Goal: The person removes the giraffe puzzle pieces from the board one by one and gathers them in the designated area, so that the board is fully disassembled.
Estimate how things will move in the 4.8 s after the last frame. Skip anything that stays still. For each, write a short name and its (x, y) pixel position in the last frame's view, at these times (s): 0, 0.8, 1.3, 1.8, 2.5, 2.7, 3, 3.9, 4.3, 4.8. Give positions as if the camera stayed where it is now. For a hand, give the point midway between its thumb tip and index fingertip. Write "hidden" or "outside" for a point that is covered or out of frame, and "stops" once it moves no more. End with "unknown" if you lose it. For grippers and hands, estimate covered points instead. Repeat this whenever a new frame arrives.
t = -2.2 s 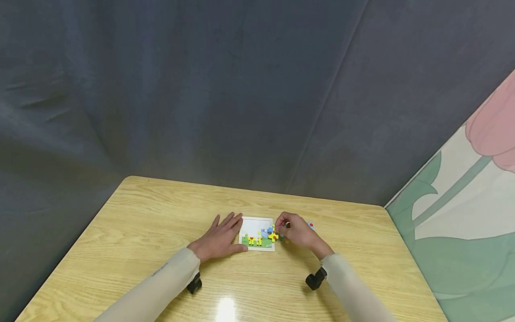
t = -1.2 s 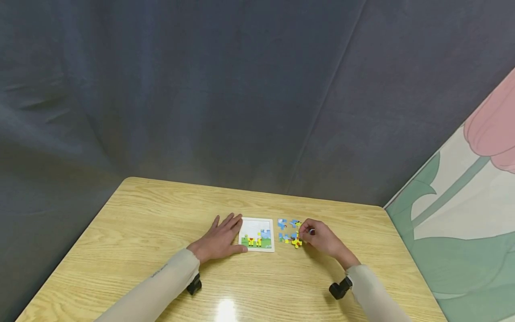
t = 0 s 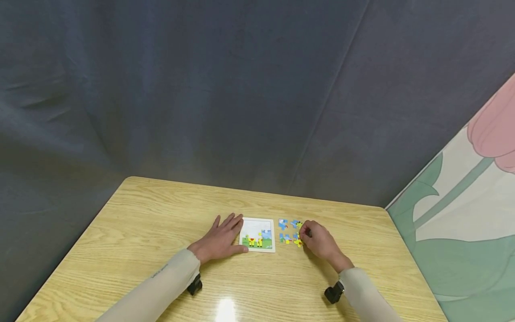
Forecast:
light blue puzzle piece with yellow tab: (266, 234) (266, 234) (266, 234) (266, 234) (267, 234) (267, 235) (267, 235) (278, 233) (289, 234) (299, 237)
right hand: (307, 236) (292, 233) (280, 234) (274, 237) (273, 236) (273, 239) (272, 238) (287, 231) (299, 231) (308, 233)

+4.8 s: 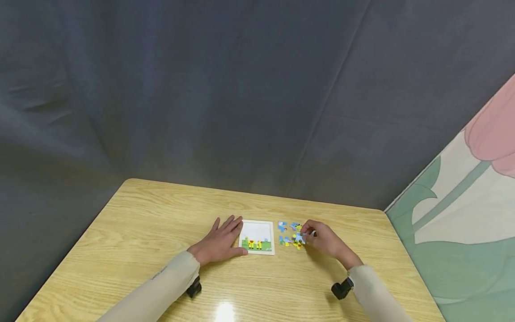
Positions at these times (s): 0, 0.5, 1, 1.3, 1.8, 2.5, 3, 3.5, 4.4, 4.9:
light blue puzzle piece with yellow tab: (299, 239) (309, 242) (313, 242) stops
right hand: (308, 236) (317, 240) (320, 241) (319, 241) (321, 242) (310, 235) (285, 233) (268, 236) (255, 247) (255, 245)

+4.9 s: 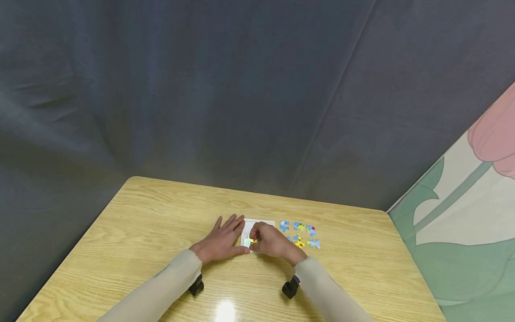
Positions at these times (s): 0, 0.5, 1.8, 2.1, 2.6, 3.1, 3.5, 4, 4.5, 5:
green corner puzzle piece with yellow marks: (248, 241) (250, 241) (274, 245) (281, 246) (290, 253) (292, 255) (288, 257) stops
right hand: (257, 244) (256, 239) (282, 241) (288, 240) (297, 247) (298, 251) (294, 252) (293, 249) (278, 244) (267, 247)

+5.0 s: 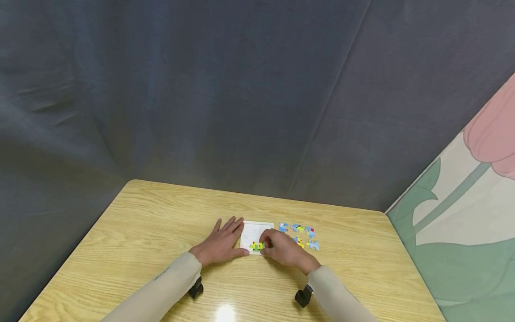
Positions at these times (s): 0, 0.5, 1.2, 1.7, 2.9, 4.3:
green puzzle piece with yellow giraffe legs: (257, 246) (257, 245) (278, 241) (301, 249) (301, 258) hidden
right hand: (266, 248) (266, 248) (289, 239) (311, 248) (309, 254) (274, 252)

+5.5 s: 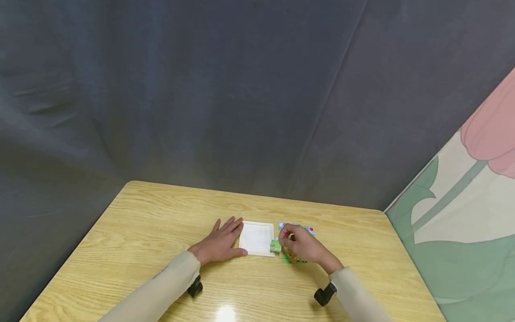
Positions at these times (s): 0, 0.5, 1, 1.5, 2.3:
green corner puzzle piece with blue tab: (275, 246) (299, 250) (316, 257) stops
right hand: (286, 242) (310, 246) (326, 253) stops

